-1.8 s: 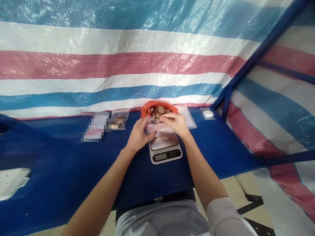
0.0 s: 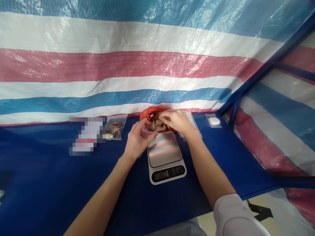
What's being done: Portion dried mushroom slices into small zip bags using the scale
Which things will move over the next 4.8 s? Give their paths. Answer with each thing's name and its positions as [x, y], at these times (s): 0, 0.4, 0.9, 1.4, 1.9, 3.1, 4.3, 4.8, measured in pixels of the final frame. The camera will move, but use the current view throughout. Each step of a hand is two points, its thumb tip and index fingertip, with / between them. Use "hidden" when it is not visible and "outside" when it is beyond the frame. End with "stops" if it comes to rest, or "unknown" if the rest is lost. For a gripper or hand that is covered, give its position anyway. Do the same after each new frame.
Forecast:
handful of dried mushroom slices: [160, 121] [162, 117] [161, 119] [161, 121] [162, 122] [153, 128] stops
left hand: [157, 133]/[149, 120] [156, 130]/[149, 116] [157, 132]/[149, 118] [156, 132]/[149, 118] [157, 133]/[150, 119] [158, 135]/[151, 118] [161, 138]/[152, 118] [158, 137]/[150, 118]
right hand: [163, 119]/[160, 120] [163, 118]/[160, 115] [162, 120]/[159, 115] [162, 122]/[159, 116] [163, 120]/[160, 119] [154, 128]/[151, 131] [155, 126]/[155, 123] [153, 125]/[154, 122]

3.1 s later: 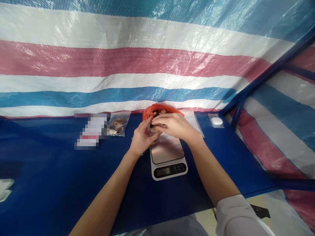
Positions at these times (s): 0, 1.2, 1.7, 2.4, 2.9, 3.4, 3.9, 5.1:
handful of dried mushroom slices: [157, 126] [158, 125] [157, 125] [155, 127] [153, 127] [153, 131] [150, 129] [143, 143]
left hand: [161, 132]/[155, 116] [164, 136]/[156, 116] [160, 134]/[153, 115] [161, 135]/[153, 115] [161, 133]/[152, 114] [162, 137]/[154, 114] [160, 132]/[154, 114] [152, 129]/[147, 114]
right hand: [157, 126]/[154, 128] [158, 124]/[158, 121] [157, 123]/[157, 120] [153, 126]/[152, 124] [158, 124]/[155, 122] [157, 123]/[154, 122] [158, 121]/[156, 119] [165, 119]/[162, 118]

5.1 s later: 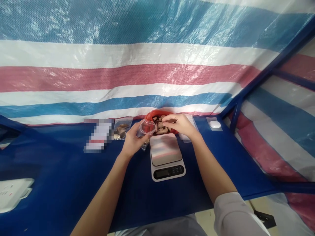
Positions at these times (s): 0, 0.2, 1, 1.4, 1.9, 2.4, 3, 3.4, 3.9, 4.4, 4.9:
pinch of dried mushroom slices: hidden hidden hidden [168, 126] [167, 126] [166, 123] [167, 125] [166, 120] [154, 128] [150, 131] hidden
left hand: [152, 133]/[147, 120] [152, 132]/[149, 118] [153, 132]/[148, 119] [154, 132]/[150, 119] [155, 133]/[152, 120] [155, 133]/[152, 120] [155, 133]/[152, 120] [157, 133]/[155, 120] [159, 135]/[157, 121] [159, 135]/[156, 119] [157, 133]/[152, 119]
right hand: [164, 124]/[161, 123] [166, 124]/[164, 124] [171, 126]/[168, 124] [169, 127]/[166, 125] [168, 125]/[167, 125] [166, 121]/[165, 121] [166, 122]/[165, 123] [167, 116]/[165, 114] [155, 126]/[152, 125] [151, 131]/[149, 132] [156, 128]/[152, 125]

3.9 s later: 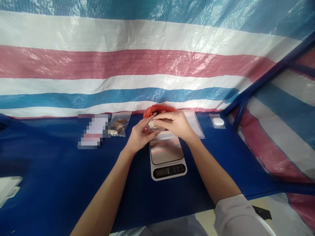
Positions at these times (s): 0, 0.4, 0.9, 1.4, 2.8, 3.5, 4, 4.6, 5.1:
clear zip bag: [151, 128] [148, 129] [147, 127] [147, 135] [165, 139] stops
left hand: [159, 132]/[157, 117] [159, 132]/[156, 115] [157, 129]/[152, 115] [152, 127]/[150, 114] [155, 144]/[156, 135] [158, 146]/[162, 135] [148, 145]/[150, 134] [145, 150]/[145, 138] [145, 150]/[145, 138]
right hand: [155, 122]/[152, 121] [151, 127]/[148, 128] [156, 124]/[152, 121] unknown

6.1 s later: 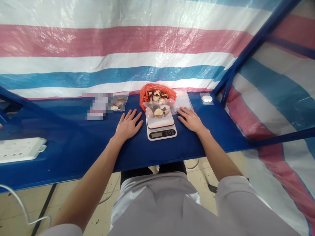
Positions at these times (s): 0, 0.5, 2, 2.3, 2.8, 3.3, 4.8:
left hand: [142, 121]/[141, 113] [141, 119]/[140, 110] [159, 90]/[162, 90] [157, 89]/[160, 92] [152, 91]/[153, 94] [146, 93]/[147, 96] [145, 102]/[145, 105]
right hand: [179, 117]/[176, 110] [180, 115]/[177, 109] [167, 101]/[163, 101] [164, 96]/[161, 96] [163, 92]/[161, 88] [157, 94]/[156, 98] [159, 98]/[161, 103]

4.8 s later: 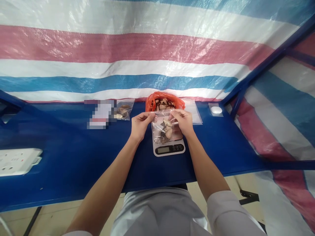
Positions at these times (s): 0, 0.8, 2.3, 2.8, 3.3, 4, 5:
left hand: [155, 114]/[154, 116] [155, 115]/[154, 115] [160, 117]/[159, 118] [164, 114]/[163, 115] [163, 117]/[162, 118] [160, 115]/[159, 116] [159, 115]/[158, 115]
right hand: [171, 111]/[170, 115] [168, 113]/[168, 114] [166, 115]/[166, 116] stops

